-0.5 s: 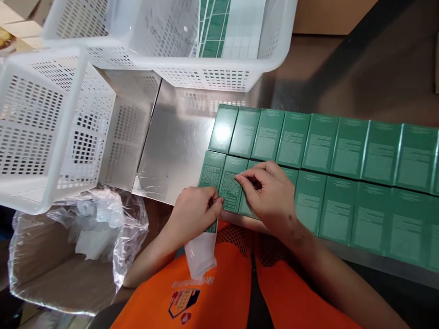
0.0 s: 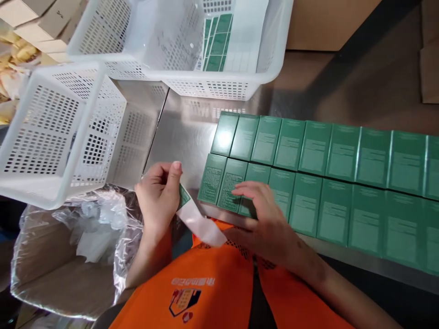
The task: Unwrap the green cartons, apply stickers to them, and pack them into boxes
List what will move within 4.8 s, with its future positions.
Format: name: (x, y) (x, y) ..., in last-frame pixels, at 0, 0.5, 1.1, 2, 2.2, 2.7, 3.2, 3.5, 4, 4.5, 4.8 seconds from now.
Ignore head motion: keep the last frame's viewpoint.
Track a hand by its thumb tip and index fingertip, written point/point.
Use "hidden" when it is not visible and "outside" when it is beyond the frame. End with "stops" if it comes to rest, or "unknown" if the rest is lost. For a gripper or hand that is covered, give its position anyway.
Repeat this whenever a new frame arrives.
sticker backing sheet: (198, 220) (213, 202) (216, 202) (208, 186) (195, 184) (203, 190) (211, 187) (213, 185) (211, 187) (195, 178) (209, 183)
green label sticker: hidden hidden (215, 185) (196, 218) (224, 199) (223, 134) stops
green label sticker: hidden hidden hidden hidden hidden hidden hidden hidden hidden (209, 198) (232, 185)
green label sticker: hidden hidden hidden hidden hidden hidden hidden hidden hidden (189, 196) (209, 179)
green label sticker: hidden hidden hidden hidden hidden hidden hidden hidden hidden (171, 194) (186, 172)
left hand: (180, 164)/(180, 177) (167, 147)/(184, 153) (212, 194)/(214, 185) (185, 165)/(187, 174) (169, 151)/(171, 158) (214, 145)/(210, 157) (216, 145)/(209, 157) (217, 146)/(209, 156) (218, 145)/(203, 158) (155, 124)/(156, 152) (178, 149)/(170, 127)
right hand: (222, 229)/(230, 195) (213, 215)/(217, 198) (230, 188)/(224, 171) (217, 225)/(216, 232) (240, 189)/(243, 196) (228, 118)/(235, 120) (230, 125)/(239, 115) (230, 125)/(239, 115) (231, 123)/(242, 108) (218, 186)/(226, 143) (236, 174)/(239, 154)

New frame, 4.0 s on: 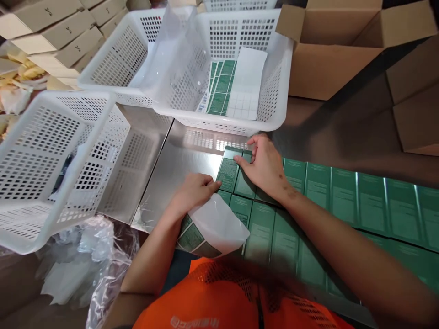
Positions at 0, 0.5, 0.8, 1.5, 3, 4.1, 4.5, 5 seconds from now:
sticker backing sheet: (213, 228) (200, 226) (217, 236) (223, 250) (211, 244) (244, 256) (234, 234) (242, 275)
green label sticker: hidden (216, 248) (240, 235) (247, 236) (246, 177) stops
green label sticker: hidden (193, 249) (216, 230) (222, 235) (228, 228) (253, 243) outside (285, 194)
green label sticker: hidden (173, 245) (192, 220) (196, 229) hidden (230, 223) hidden hidden
left hand: (222, 181)/(206, 194) (162, 167)/(160, 195) (186, 199)/(177, 169) (193, 218)/(184, 225) (239, 187)/(232, 197) (228, 203)/(225, 184) (211, 181)/(206, 168) (270, 201)/(257, 209)
right hand: (235, 158)/(245, 146) (225, 237)/(233, 186) (245, 226)/(248, 205) (259, 224)/(257, 217) (255, 164)/(253, 167) (261, 234)/(260, 211) outside (298, 175)/(292, 176)

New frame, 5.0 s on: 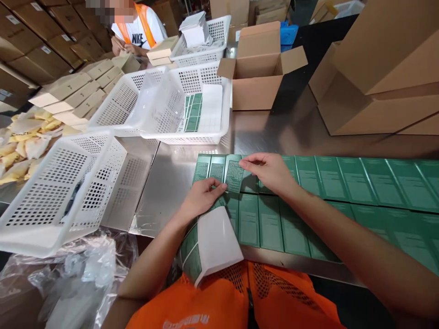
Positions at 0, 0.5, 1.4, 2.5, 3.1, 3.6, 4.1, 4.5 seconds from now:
sticker backing sheet: (211, 242) (218, 236) (215, 234) (207, 231) (193, 285) (194, 290) (196, 289) (192, 285)
green label sticker: hidden hidden hidden (210, 294) (229, 216) (228, 221) stops
left hand: (226, 184)/(221, 193) (225, 183)/(221, 191) (219, 182)/(214, 189) (189, 191)/(183, 180) (221, 223)/(214, 235) (221, 231)/(214, 244) (220, 231)/(214, 243) (217, 224)/(202, 240)
right hand: (238, 161)/(239, 164) (236, 162)/(236, 165) (232, 185)/(235, 154) (237, 293)/(235, 301) (234, 205)/(241, 204) (232, 208)/(237, 212) (233, 207)/(238, 213) (223, 202)/(235, 188)

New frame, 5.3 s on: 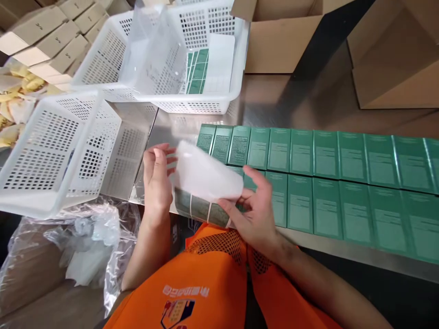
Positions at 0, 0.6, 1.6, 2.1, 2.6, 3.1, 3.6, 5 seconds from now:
sticker backing sheet: (206, 183) (215, 194) (218, 206) (213, 239) (208, 276) (209, 274) (210, 244) (177, 185)
green label sticker: hidden (234, 203) (249, 191) (271, 207) (256, 201) (254, 201) (259, 201) (259, 201)
green label sticker: hidden (211, 199) (216, 188) (221, 220) (226, 257) (226, 254) (218, 221) (181, 175)
green label sticker: hidden (191, 196) (201, 181) hidden hidden hidden hidden hidden
left hand: (162, 148)/(170, 151) (196, 184)/(191, 173) (201, 163)/(198, 181) unknown
right hand: (219, 203)/(234, 171) (237, 196)/(240, 179) (260, 200)/(250, 203) (278, 191)/(274, 189) (260, 187)/(258, 189) (258, 186)/(256, 189) (283, 183)/(286, 165) (331, 173)/(365, 151)

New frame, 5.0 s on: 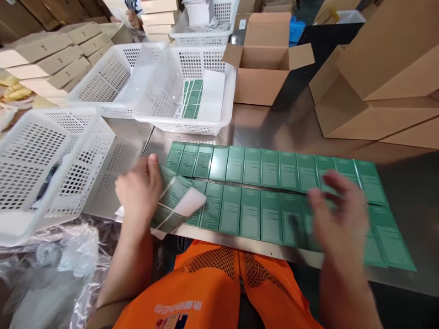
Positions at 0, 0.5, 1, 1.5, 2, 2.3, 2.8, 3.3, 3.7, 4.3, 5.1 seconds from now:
sticker backing sheet: (171, 203) (191, 210) (188, 230) (198, 223) (200, 221) (199, 219) (209, 214) (203, 215) (210, 231) (216, 231) hidden
green label sticker: (176, 193) (198, 204) (222, 169) stops
green label sticker: hidden hidden hidden hidden hidden hidden (204, 185) hidden hidden hidden (258, 216)
left hand: (156, 159)/(153, 171) (171, 162)/(174, 177) (207, 175)/(207, 184) (211, 174)/(206, 184) (211, 174)/(208, 183) (208, 173)/(204, 182) (193, 160)/(198, 166) (195, 182)/(193, 182) (202, 189)/(200, 192) (205, 193)/(199, 197) unknown
right hand: (304, 192)/(326, 176) (207, 223)/(203, 230) (227, 155)/(231, 159) (224, 157)/(225, 159) (224, 158)/(225, 161) (226, 156)/(236, 145) (217, 181)/(216, 180) (208, 230)/(202, 230) (214, 210)/(207, 209) (220, 204)/(216, 209) (268, 221)/(272, 223)

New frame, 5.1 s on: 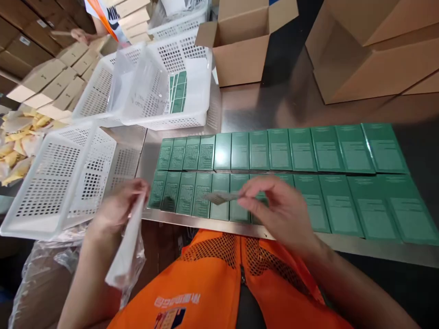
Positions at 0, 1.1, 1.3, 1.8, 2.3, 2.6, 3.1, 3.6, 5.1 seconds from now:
sticker backing sheet: hidden (178, 271) (177, 269) (186, 201) (191, 179) (191, 193) (188, 200) (169, 198) (181, 198)
green label sticker: hidden hidden hidden hidden (204, 198) (211, 196) (215, 195) (224, 208) (224, 156)
right hand: (235, 201)/(242, 203) (224, 188)/(228, 191) (226, 185)/(231, 180) (188, 243)/(202, 190) (217, 190)/(220, 166) (216, 191)/(213, 176) (221, 186)/(223, 178) (240, 199)/(233, 200) (228, 143)/(228, 145)

